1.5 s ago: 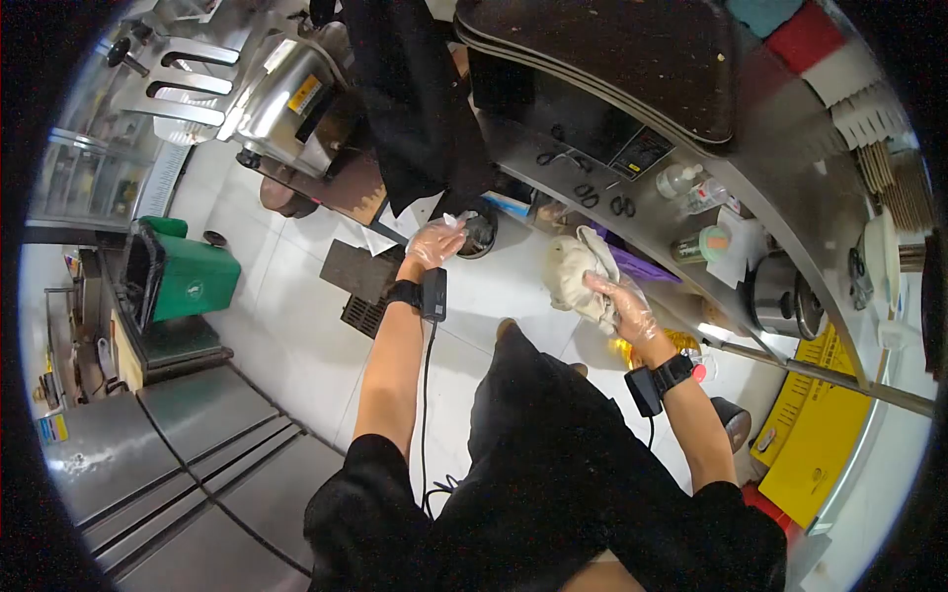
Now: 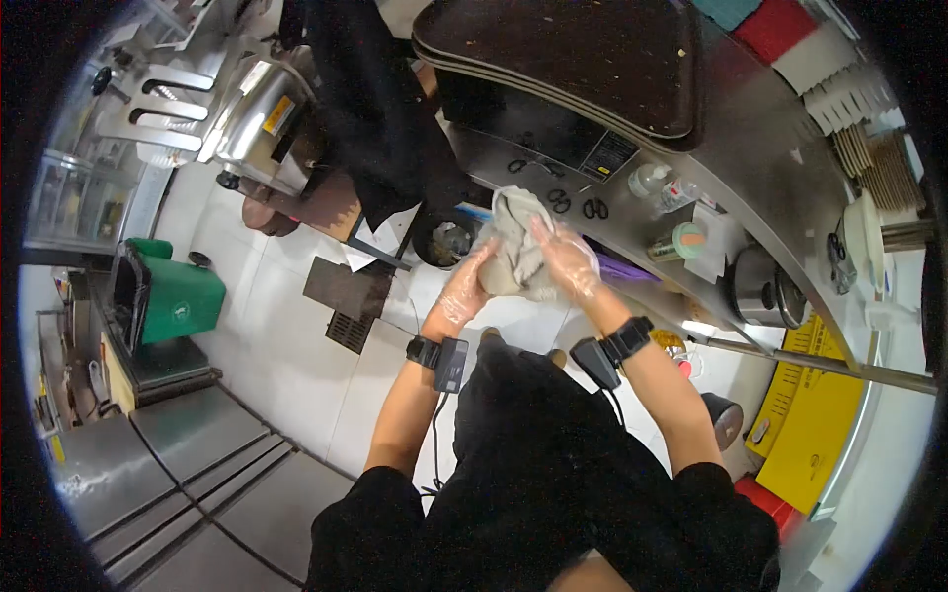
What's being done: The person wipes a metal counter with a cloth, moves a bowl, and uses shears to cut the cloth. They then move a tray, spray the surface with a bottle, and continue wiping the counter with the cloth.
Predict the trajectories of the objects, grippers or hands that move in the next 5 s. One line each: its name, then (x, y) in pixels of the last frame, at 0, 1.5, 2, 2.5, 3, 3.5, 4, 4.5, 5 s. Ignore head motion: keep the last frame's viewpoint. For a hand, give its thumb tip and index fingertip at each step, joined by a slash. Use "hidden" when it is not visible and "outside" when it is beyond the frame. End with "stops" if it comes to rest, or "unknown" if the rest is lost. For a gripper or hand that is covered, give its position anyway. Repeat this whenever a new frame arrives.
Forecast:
white cloth: (514, 244) (431, 224) (427, 259) (517, 252) (644, 282) (779, 295) (752, 302) (818, 297) (842, 170)
left hand: (500, 260)/(508, 241) (399, 224)/(392, 217) (403, 237)/(411, 203) (506, 240)/(549, 196) (717, 275)/(725, 201) (828, 269)/(824, 221) (744, 236)/(741, 227) (801, 224)/(802, 182) unknown
right hand: (534, 223)/(546, 223) (440, 178)/(447, 173) (493, 311)/(491, 274) (577, 241)/(565, 241) (700, 284)/(679, 279) (835, 311)/(834, 282) (808, 323)/(819, 282) (860, 330)/(873, 296) unknown

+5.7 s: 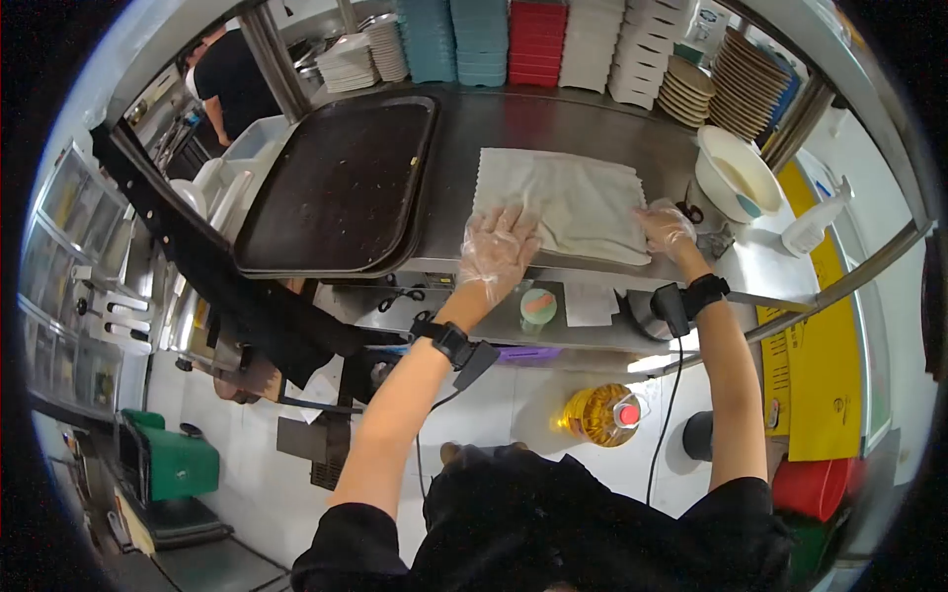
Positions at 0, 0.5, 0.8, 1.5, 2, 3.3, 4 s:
white cloth: (563, 203) (549, 198) (509, 207) (500, 164) (503, 253) (443, 247) (606, 273)
left hand: (530, 241)/(528, 214) (498, 287)/(502, 261) (424, 299)/(428, 279) (395, 300)/(401, 288) (394, 306)/(400, 295) (415, 278)/(425, 282) (495, 317)/(494, 305)
right hand: (630, 228)/(635, 225) (620, 184)/(604, 163) (494, 196)/(498, 166) (511, 190)/(501, 165) (557, 275)/(512, 265) (450, 283)/(424, 265) (630, 294)/(610, 275)

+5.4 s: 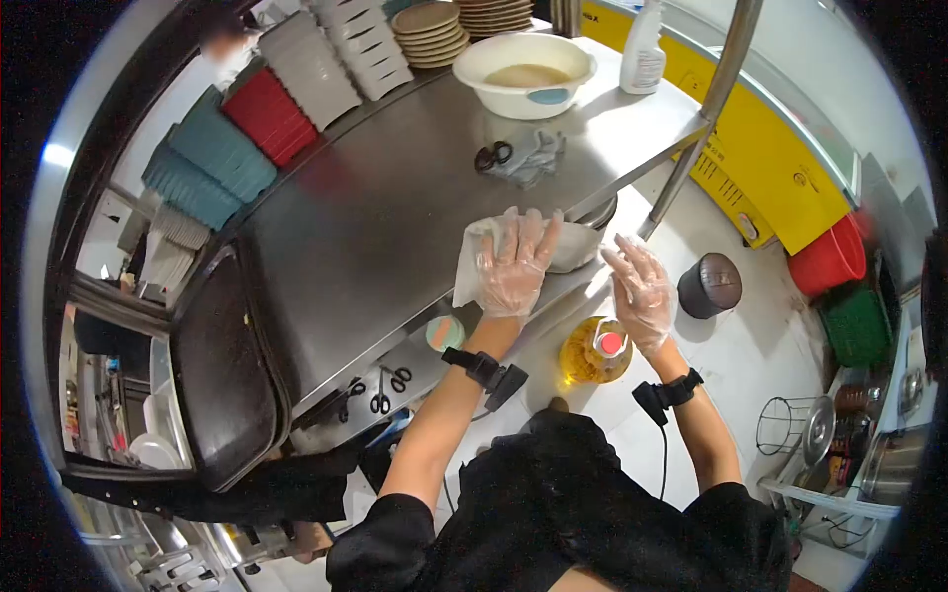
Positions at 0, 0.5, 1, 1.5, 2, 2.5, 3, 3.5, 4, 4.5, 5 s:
white cloth: (496, 252) (619, 258) (702, 151) (611, 189) (431, 339) (556, 216) (383, 346) (371, 386) (328, 398) (342, 449) (355, 309)
left hand: (531, 249)/(553, 216) (617, 287)/(614, 237) (413, 242)/(400, 213) (377, 269)/(364, 254) (348, 322)/(345, 304) (321, 394)/(324, 378) (315, 432)/(317, 420) (296, 488)/(297, 477) (299, 493)/(300, 483) (324, 494)/(321, 484) (290, 448)/(310, 430)
right hand: (621, 275)/(606, 252) (610, 280)/(610, 258) (693, 160)/(711, 138) (612, 216)/(615, 168) (452, 351)/(413, 337) (553, 233)/(552, 187) (401, 362)/(365, 335) (390, 402)/(357, 378) (345, 409)/(322, 399) (367, 452)/(337, 446) (337, 303)/(339, 249)

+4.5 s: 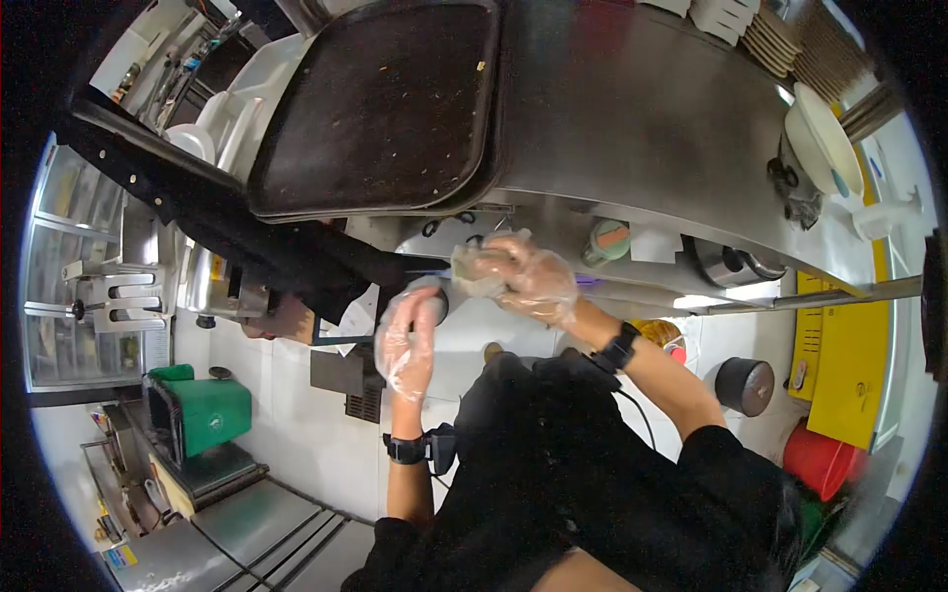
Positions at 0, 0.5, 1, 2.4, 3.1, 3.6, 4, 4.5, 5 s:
white cloth: (478, 269) (656, 167) (620, 156) (561, 11) (633, 142) (698, 162) stops
white plastic bowl: (822, 142) (822, 142) (822, 142) (822, 142) (822, 142) (822, 142) (825, 142) (827, 112) (743, 64)
left hand: (430, 306)/(431, 291) (484, 230)/(497, 227) (476, 209)/(496, 220) (586, 138)/(565, 116) (593, 131)/(576, 93) (702, 188)/(704, 137) stops
right hand: (501, 290)/(478, 263) (659, 150)/(689, 115) (610, 190)/(639, 117) (550, 8)/outside (685, 174)/(639, 140) (841, 173)/(847, 179) (830, 172)/(834, 173) (827, 161)/(836, 152) (752, 119)/(761, 99)

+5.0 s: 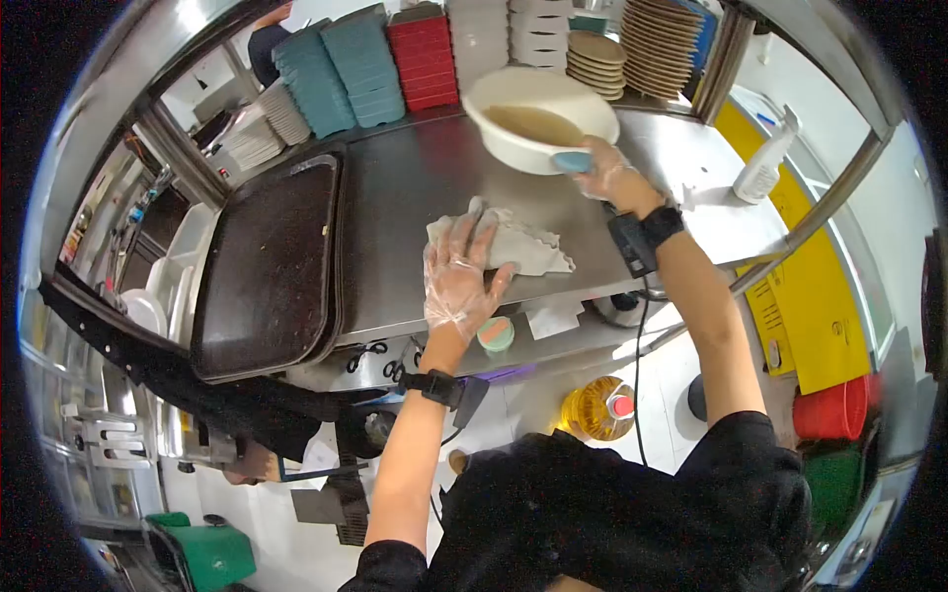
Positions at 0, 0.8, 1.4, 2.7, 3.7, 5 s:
white cloth: (515, 244) (515, 244) (467, 223) (495, 222) (482, 231) (482, 231)
white plastic bowl: (539, 120) (512, 140) stops
white spray bottle: (764, 161) (764, 161) (764, 161) (761, 168) (581, 202) (416, 204)
left hand: (510, 269)/(490, 223) (509, 268)/(489, 223) (469, 254)/(448, 232) (489, 263)/(472, 226) (456, 297)/(437, 262) (263, 432)/(254, 416)
right hand: (570, 167)/(572, 142) (639, 175)/(641, 167) (629, 195)/(629, 177) (781, 156)/(781, 143) (570, 60)/(543, 53) (351, 110)/(364, 126)

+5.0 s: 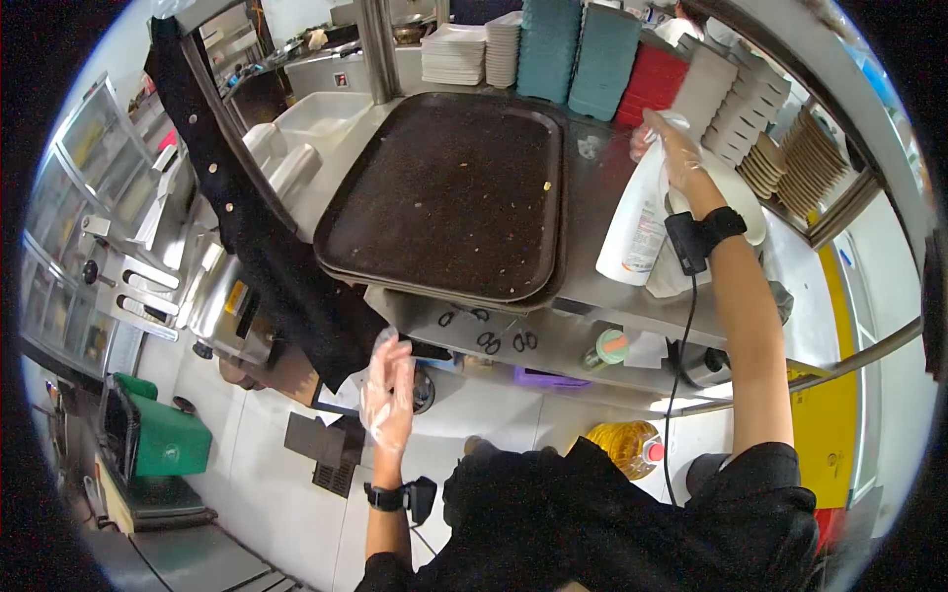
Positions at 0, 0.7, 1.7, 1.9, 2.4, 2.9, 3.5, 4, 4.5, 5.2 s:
white spray bottle: (638, 212) (630, 182) stops
stack of dark brown trays: (447, 195) (448, 198) (462, 235) (461, 235) (460, 266) (466, 406) (645, 529) (779, 448) (803, 389) (804, 313)
left hand: (405, 362)/(394, 338) (374, 254)/(387, 256) (328, 310)/(340, 287) (338, 293)/(348, 276) (319, 338)/(330, 326) (361, 562)/(359, 546) outside (773, 518)/(767, 504) (809, 412)/(809, 409) (809, 338)/(806, 334)
right hand: (644, 108)/(646, 127) (653, 127)/(677, 117) (593, 282)/(567, 283) (592, 296)/(578, 288) (606, 336)/(601, 330) (637, 461)/(633, 433) (748, 562)/(734, 547) (812, 535)/(807, 522) (826, 475)/(835, 462) (856, 385)/(843, 376)

